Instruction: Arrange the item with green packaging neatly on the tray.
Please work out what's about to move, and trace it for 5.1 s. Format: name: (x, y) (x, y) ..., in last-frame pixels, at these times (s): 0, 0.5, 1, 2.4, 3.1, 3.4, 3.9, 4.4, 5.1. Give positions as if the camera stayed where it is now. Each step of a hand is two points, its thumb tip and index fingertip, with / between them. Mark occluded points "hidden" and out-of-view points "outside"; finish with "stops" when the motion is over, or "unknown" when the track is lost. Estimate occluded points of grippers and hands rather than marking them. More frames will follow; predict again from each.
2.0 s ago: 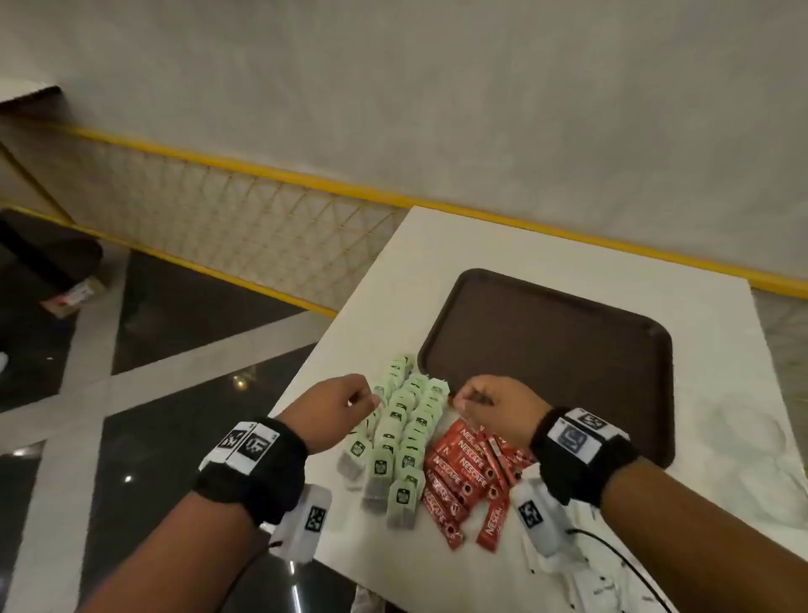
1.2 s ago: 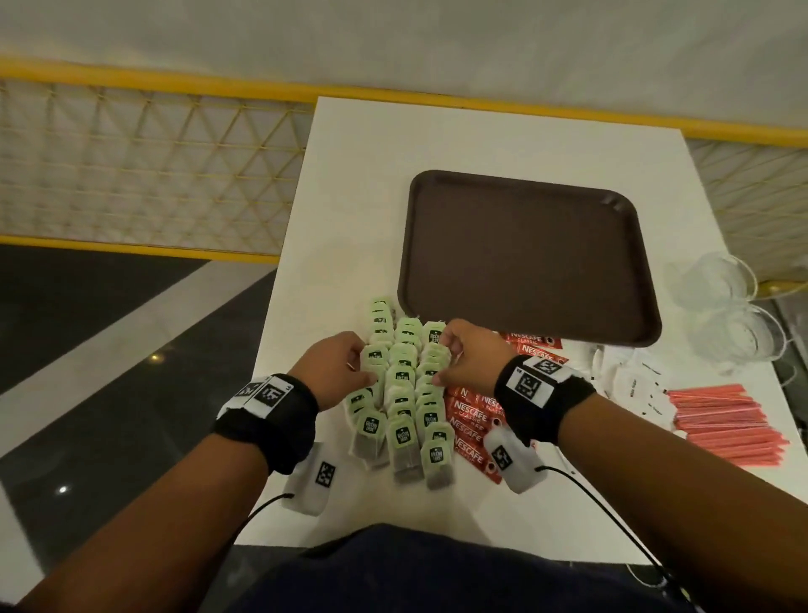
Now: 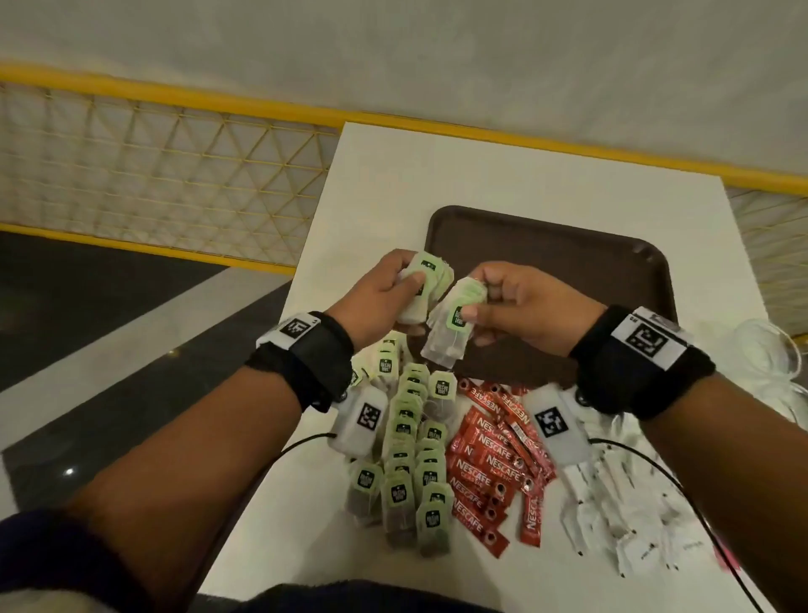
bunch of green tea bags: (423, 284) (440, 254) (437, 229) (408, 235) (406, 229) (407, 233) (408, 236) (411, 235) (399, 231)
small stack of green tea bags: (453, 322) (449, 254) hidden hidden hidden hidden hidden hidden hidden
green tea bag: hidden hidden hidden hidden (419, 221) (418, 226) (422, 232) (426, 229) (446, 237)
left hand: (420, 273)/(426, 267) (461, 256)/(451, 225) (451, 227)/(439, 208) (416, 229)/(407, 217) (412, 221)/(406, 212) (411, 225)/(404, 216) (412, 229)/(405, 220) (418, 226)/(409, 219) (407, 224)/(400, 219)
right hand: (461, 315)/(459, 303) (452, 241)/(445, 228) (449, 228)/(452, 226) (458, 205)/(462, 218) (452, 226)/(452, 222) (450, 227)/(459, 221) (455, 220)/(463, 222) (428, 229)/(437, 230) (449, 237)/(458, 238)

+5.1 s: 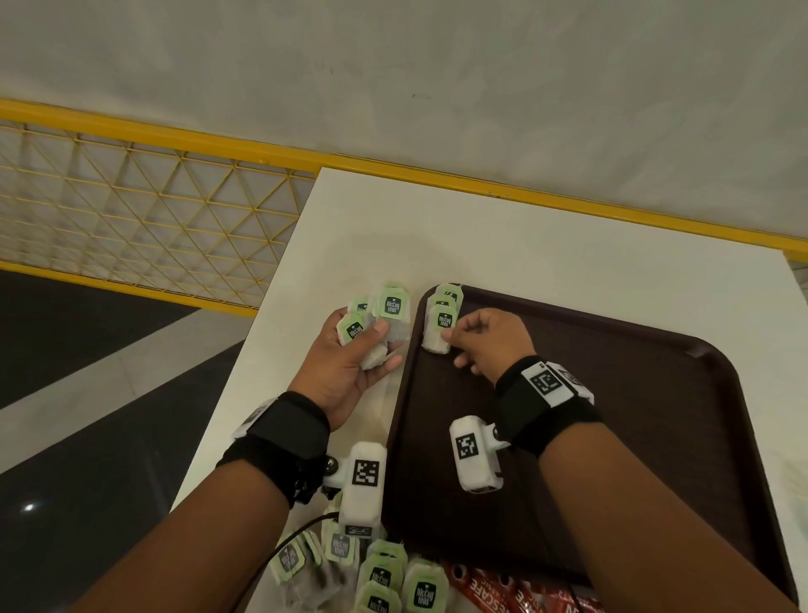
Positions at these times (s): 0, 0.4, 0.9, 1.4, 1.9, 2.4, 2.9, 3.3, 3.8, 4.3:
bunch of green tea bags: (375, 324) (379, 322) (371, 327) (373, 335) (385, 340) (372, 344) (372, 340) (372, 345) (374, 353) (364, 357)
green tea bag: (391, 312) (399, 315) (436, 332) (435, 335) hidden hidden hidden hidden hidden hidden
green tea bag: hidden hidden (385, 316) (390, 326) (411, 328) (414, 333) (438, 346) (434, 346) (434, 356) hidden
green tea bag: hidden hidden hidden hidden hidden hidden (397, 321) (395, 327) (429, 319) (431, 360)
left hand: (384, 320)/(377, 309) (389, 323)/(383, 309) (385, 326)/(380, 313) (389, 336)/(383, 320) (403, 337)/(399, 320) (396, 338)/(389, 317) (387, 340)/(376, 323) (384, 344)/(375, 329) (395, 343)/(396, 334) (373, 350)/(380, 339)
right hand: (443, 330)/(456, 330) (438, 305)/(447, 318) (433, 332)/(429, 329) (433, 323)/(459, 319) (405, 330)/(421, 336) (419, 330)/(422, 329) (446, 341)/(450, 341) (440, 337)/(452, 340) (428, 330)/(435, 333) (432, 363)/(448, 364)

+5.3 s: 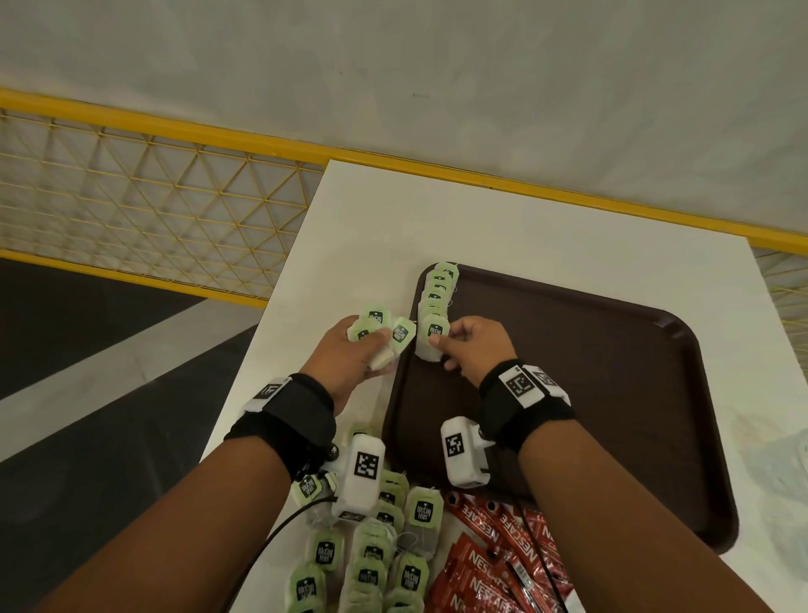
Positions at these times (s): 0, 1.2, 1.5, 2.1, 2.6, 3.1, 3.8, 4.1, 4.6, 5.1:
bunch of green tea bags: (381, 336) (372, 353) (372, 357) (385, 369) (372, 373) (378, 371) (373, 372) (383, 376) (375, 370) (375, 374)
green tea bag: (396, 341) (428, 348) (427, 348) (428, 350) hidden hidden hidden hidden hidden hidden
green tea bag: hidden hidden hidden hidden (369, 379) (383, 377) (421, 375) (420, 379) hidden hidden
green tea bag: hidden hidden hidden hidden hidden hidden (373, 373) (386, 375) (413, 380) (420, 383)
left hand: (386, 331)/(386, 322) (388, 341)/(385, 341) (367, 354)/(385, 347) (399, 364)/(408, 359) (367, 379)/(386, 367) (387, 369)/(390, 358) (370, 383)/(382, 369) (382, 381)/(386, 370) (379, 373)/(384, 366) (375, 377)/(369, 373)
right hand: (430, 335)/(440, 336) (430, 338)/(442, 343) (438, 340)/(446, 353) (418, 380)/(423, 374) (424, 366)/(439, 370) (394, 375)/(404, 373) (427, 376)/(436, 378) (410, 363)/(420, 375) (415, 383)/(422, 374) (422, 377)/(441, 373)

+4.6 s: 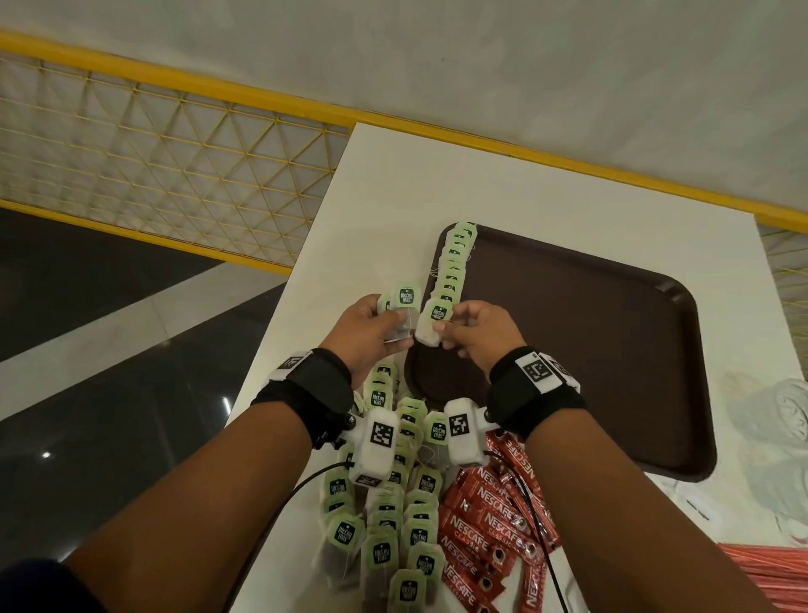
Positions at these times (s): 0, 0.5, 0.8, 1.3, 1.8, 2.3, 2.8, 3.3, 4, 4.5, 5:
green tea bag: (405, 306) (406, 311) (426, 319) (436, 336) hidden hidden hidden hidden hidden hidden hidden
green tea bag: hidden hidden hidden (402, 325) (428, 335) (435, 351) (434, 356) (434, 356) hidden hidden hidden
small bunch of green tea bags: hidden hidden hidden hidden hidden (377, 400) (376, 395) (379, 403) (398, 356) (393, 358) (399, 358)
green tea bag: hidden hidden hidden (437, 437) (437, 437) (437, 437) (437, 432) (436, 437) (440, 358) (432, 358) (431, 361)
left hand: (404, 313)/(408, 308) (400, 316)/(394, 313) (416, 319)/(411, 317) (392, 321)/(395, 325) (418, 327)/(424, 328) (379, 327)/(388, 328) (373, 395)/(376, 363) (376, 401)/(382, 393) (400, 359)/(401, 345) (396, 360)/(390, 349) (407, 362)/(394, 352)
right hand: (435, 324)/(442, 318) (440, 322)/(458, 320) (425, 323)/(435, 327) (437, 340)/(449, 341) (436, 336)/(439, 335) (443, 352)/(450, 357) (433, 428)/(441, 410) (432, 444)/(443, 428) (448, 354)/(447, 350) (431, 354)/(446, 353) (431, 341)/(436, 347)

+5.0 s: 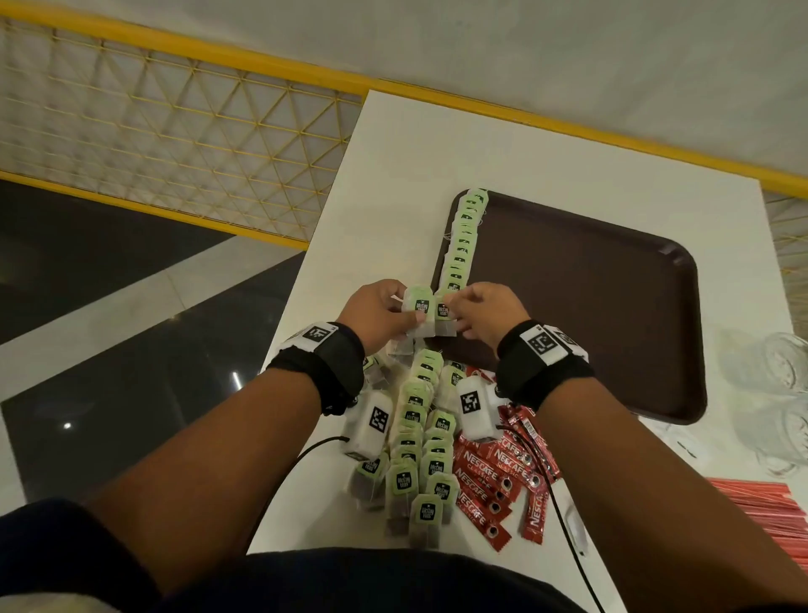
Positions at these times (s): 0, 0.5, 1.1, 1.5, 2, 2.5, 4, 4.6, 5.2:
green tea bag: (422, 313) (443, 327) hidden hidden hidden hidden hidden hidden hidden
green tea bag: hidden hidden (410, 303) (441, 308) (447, 328) stops
handful of green tea bags: hidden hidden hidden hidden (422, 371) (419, 374) (469, 267) (469, 216) (447, 216)
green tea bag: hidden hidden hidden hidden hidden hidden hidden (482, 223) (498, 211)
left hand: (425, 316)/(412, 307) (421, 305)/(410, 304) (402, 303)/(401, 307) (431, 304)/(432, 315) (400, 306)/(404, 308) (400, 389)/(396, 366) (484, 270)/(491, 258) (481, 207)/(483, 210) (457, 202)/(459, 206)
right hand: (446, 298)/(451, 304) (452, 333)/(457, 330) (449, 326)/(459, 322) (440, 313)/(446, 308) (446, 336)/(461, 332) (414, 404)/(426, 369) (487, 257)/(496, 252) (489, 220)/(493, 221) (508, 214)/(507, 217)

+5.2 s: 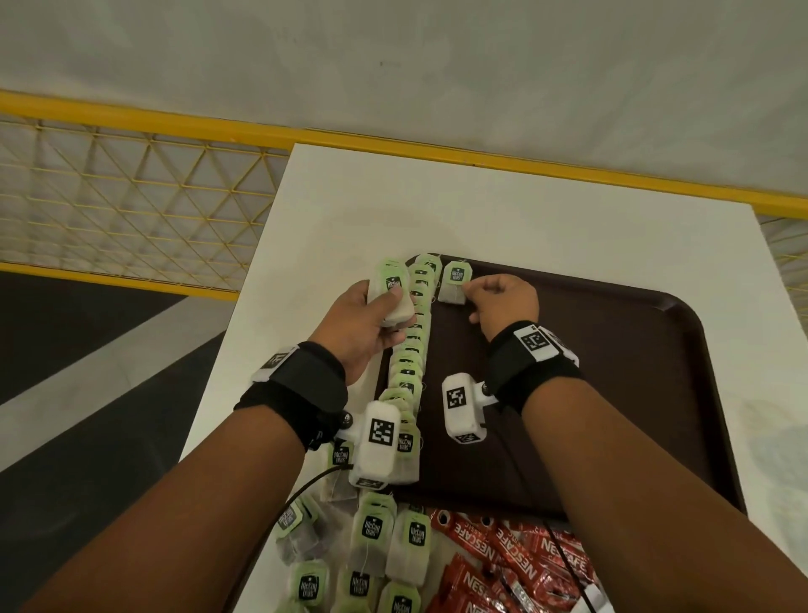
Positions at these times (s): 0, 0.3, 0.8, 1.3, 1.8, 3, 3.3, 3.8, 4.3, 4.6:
green tea bag: hidden hidden (430, 286) (452, 286) (453, 278) hidden hidden hidden hidden hidden
green tea bag: hidden hidden hidden hidden (423, 297) (452, 288) hidden hidden hidden hidden
green tea bag: hidden hidden hidden hidden hidden hidden (394, 305) (433, 308) (444, 318) (445, 322)
left hand: (397, 285)/(402, 287) (397, 298)/(404, 293) (411, 294)/(420, 292) (392, 302)/(409, 295) (414, 298)/(414, 292) (389, 312)/(402, 301) (391, 316)/(399, 310) (395, 306)/(405, 309) (387, 309)/(392, 317) (397, 320)/(394, 326)
right hand: (467, 283)/(467, 288) (469, 277)/(468, 281) (434, 294)/(439, 292) (458, 288)/(461, 292) (426, 297)/(432, 301) (450, 310)/(455, 312) (444, 303)/(464, 315) (438, 304)/(444, 310) (442, 309)/(458, 318) (449, 299)/(458, 308)

